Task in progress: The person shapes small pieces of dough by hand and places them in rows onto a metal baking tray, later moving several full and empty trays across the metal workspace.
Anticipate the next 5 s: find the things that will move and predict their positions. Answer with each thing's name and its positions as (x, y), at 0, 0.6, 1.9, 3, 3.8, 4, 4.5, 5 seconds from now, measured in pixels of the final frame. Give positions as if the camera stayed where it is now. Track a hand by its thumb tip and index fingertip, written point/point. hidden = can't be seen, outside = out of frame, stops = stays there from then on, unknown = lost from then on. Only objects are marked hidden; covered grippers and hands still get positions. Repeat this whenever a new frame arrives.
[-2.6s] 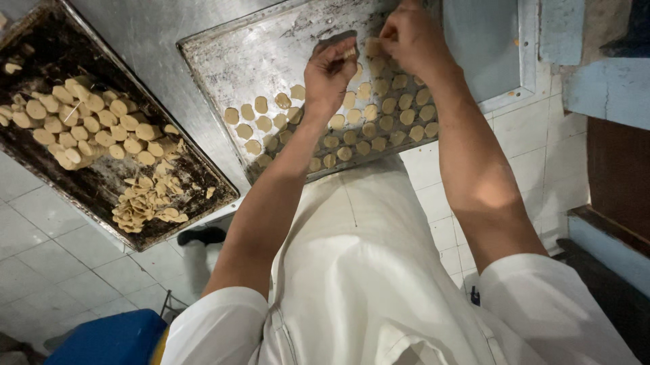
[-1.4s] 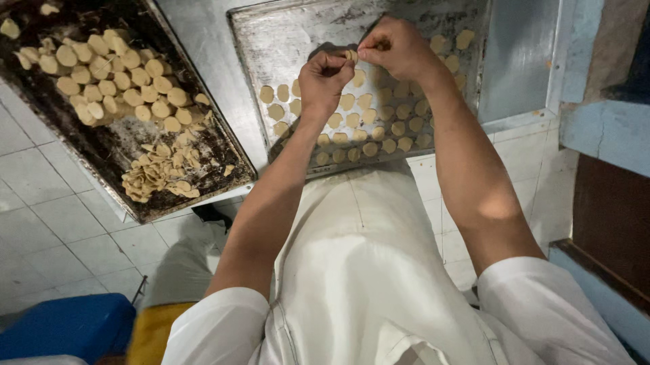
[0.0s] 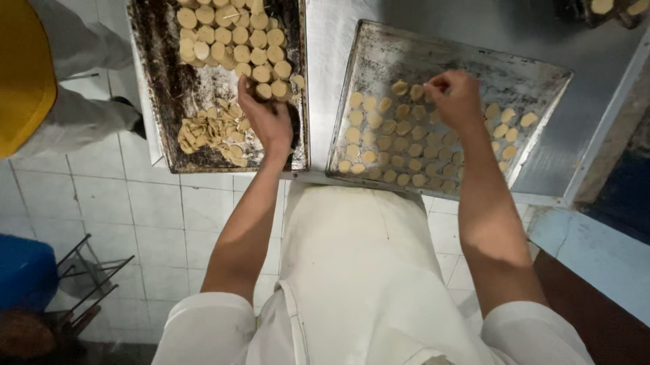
small stack of dough slices: (263, 91) (344, 80) (351, 81) (372, 55) (381, 64) (387, 65) stops
left hand: (278, 105)/(250, 77) (351, 88)/(349, 69) (359, 86)/(358, 75) (371, 58)/(370, 61) (390, 70)/(387, 57) (389, 75)/(385, 72) (388, 71)/(386, 70) (383, 72)/(384, 69)
right hand: (426, 88)/(433, 87) (385, 89)/(391, 83) (365, 83)/(372, 81) (380, 57)/(386, 63) (394, 73)/(398, 74) (394, 70)/(395, 72) (399, 68)/(402, 71) (399, 73)/(412, 75)

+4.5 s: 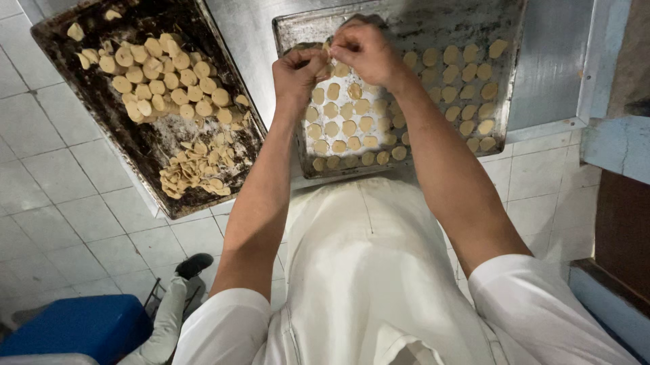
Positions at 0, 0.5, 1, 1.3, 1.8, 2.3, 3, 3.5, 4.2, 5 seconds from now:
small stack of dough slices: (323, 53) (320, 54) (348, 56) (360, 56) (358, 50) (366, 49) (392, 50) (421, 42) hidden hidden
left hand: (322, 58)/(321, 56) (319, 60)/(320, 56) (343, 53)/(348, 55) (362, 52)/(367, 52) (362, 60)/(360, 40) (367, 56)/(360, 55) (389, 56)/(384, 57) (424, 51)/(425, 48) (254, 88)/(249, 75) (204, 91)/(188, 71)
right hand: (332, 51)/(337, 52) (338, 53)/(352, 49) (359, 47)/(365, 43) (370, 50)/(380, 51) (375, 53)/(387, 47) (378, 51)/(384, 52) (407, 53)/(409, 52) (433, 45)/(440, 45) (496, 52)/(503, 47) (308, 47)/(313, 41)

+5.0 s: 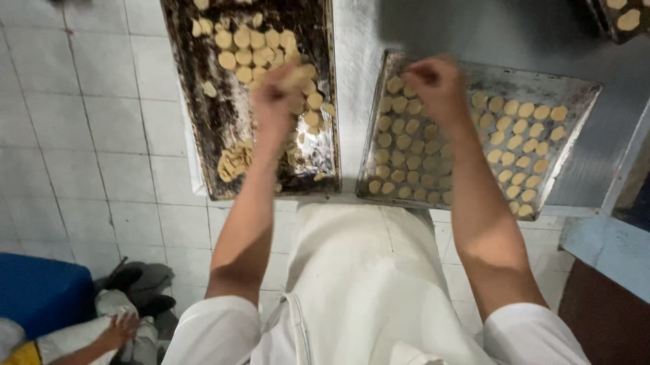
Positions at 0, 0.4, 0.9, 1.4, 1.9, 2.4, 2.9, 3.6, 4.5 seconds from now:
small stack of dough slices: (296, 78) (373, 74) (386, 77) (396, 77) (394, 85) (398, 84) (402, 85) (413, 78) (426, 77)
left hand: (301, 86)/(292, 65) (383, 81)/(381, 64) (395, 85)/(393, 65) (401, 84)/(403, 69) (405, 88)/(402, 86) (409, 83)/(412, 75) (409, 94)/(411, 80) (416, 85)/(418, 69) (427, 86)/(429, 71)
right hand: (407, 74)/(410, 71) (389, 80)/(397, 86) (413, 81)/(425, 82) (418, 82)/(419, 83) (424, 84)/(428, 88) (433, 82)/(436, 88) (431, 86)/(443, 85) (435, 82)/(445, 88) (439, 81)/(448, 78)

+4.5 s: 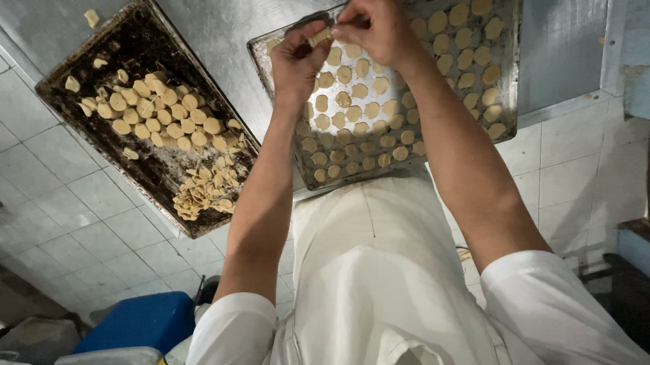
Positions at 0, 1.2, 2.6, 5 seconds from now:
small stack of dough slices: (322, 35) (348, 29) (365, 14) (401, 26)
left hand: (328, 43)/(323, 25) (355, 37)/(352, 21) (374, 22)/outside (402, 43)/(405, 13)
right hand: (336, 34)/(345, 24) (362, 31)/(368, 31) outside (447, 15)/(461, 9)

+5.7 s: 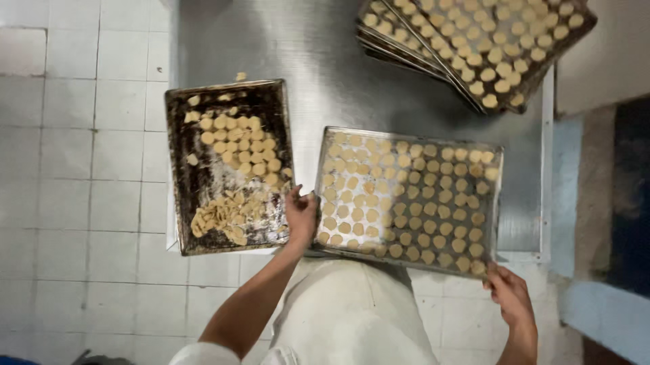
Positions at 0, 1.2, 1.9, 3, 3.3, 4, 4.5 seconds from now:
silver baking tray with rows of dough rounds: (406, 201) outside outside stops
left hand: (315, 200)/(302, 188) (282, 122)/(281, 118) (256, 192)/(253, 193) (208, 175)/(185, 168) (209, 171)/(189, 168) (217, 171)/(202, 160) (216, 171)/(201, 160)
right hand: (490, 264)/(487, 267) (541, 70)/(533, 75) (355, 181)/(351, 177) (386, 224)/(391, 224) (377, 226)/(387, 223) (383, 218)/(393, 224) (384, 215)/(394, 220)

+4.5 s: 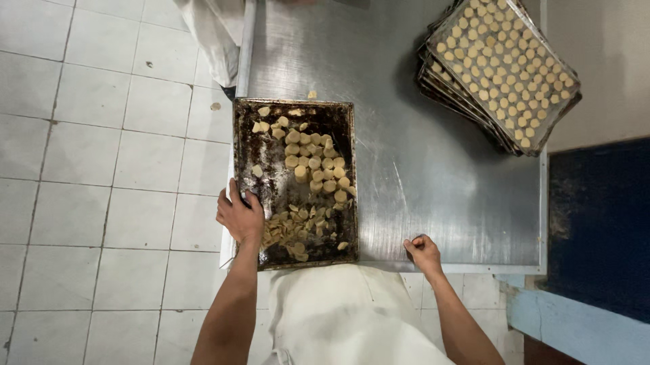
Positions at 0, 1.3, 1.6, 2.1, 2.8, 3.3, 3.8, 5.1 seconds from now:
empty darkened baking tray: hidden outside outside outside outside (412, 55) (446, 220) (420, 228)
left hand: (248, 192)/(231, 179) (224, 178)/(206, 168) (192, 81)/(183, 75) outside outside (330, 104)/(326, 97) (376, 218)/(373, 213) (356, 220)/(368, 219)
right hand: (404, 239)/(413, 244) outside outside outside outside (473, 128)/(483, 134) (520, 238)/(524, 235) (365, 234)/(368, 215)

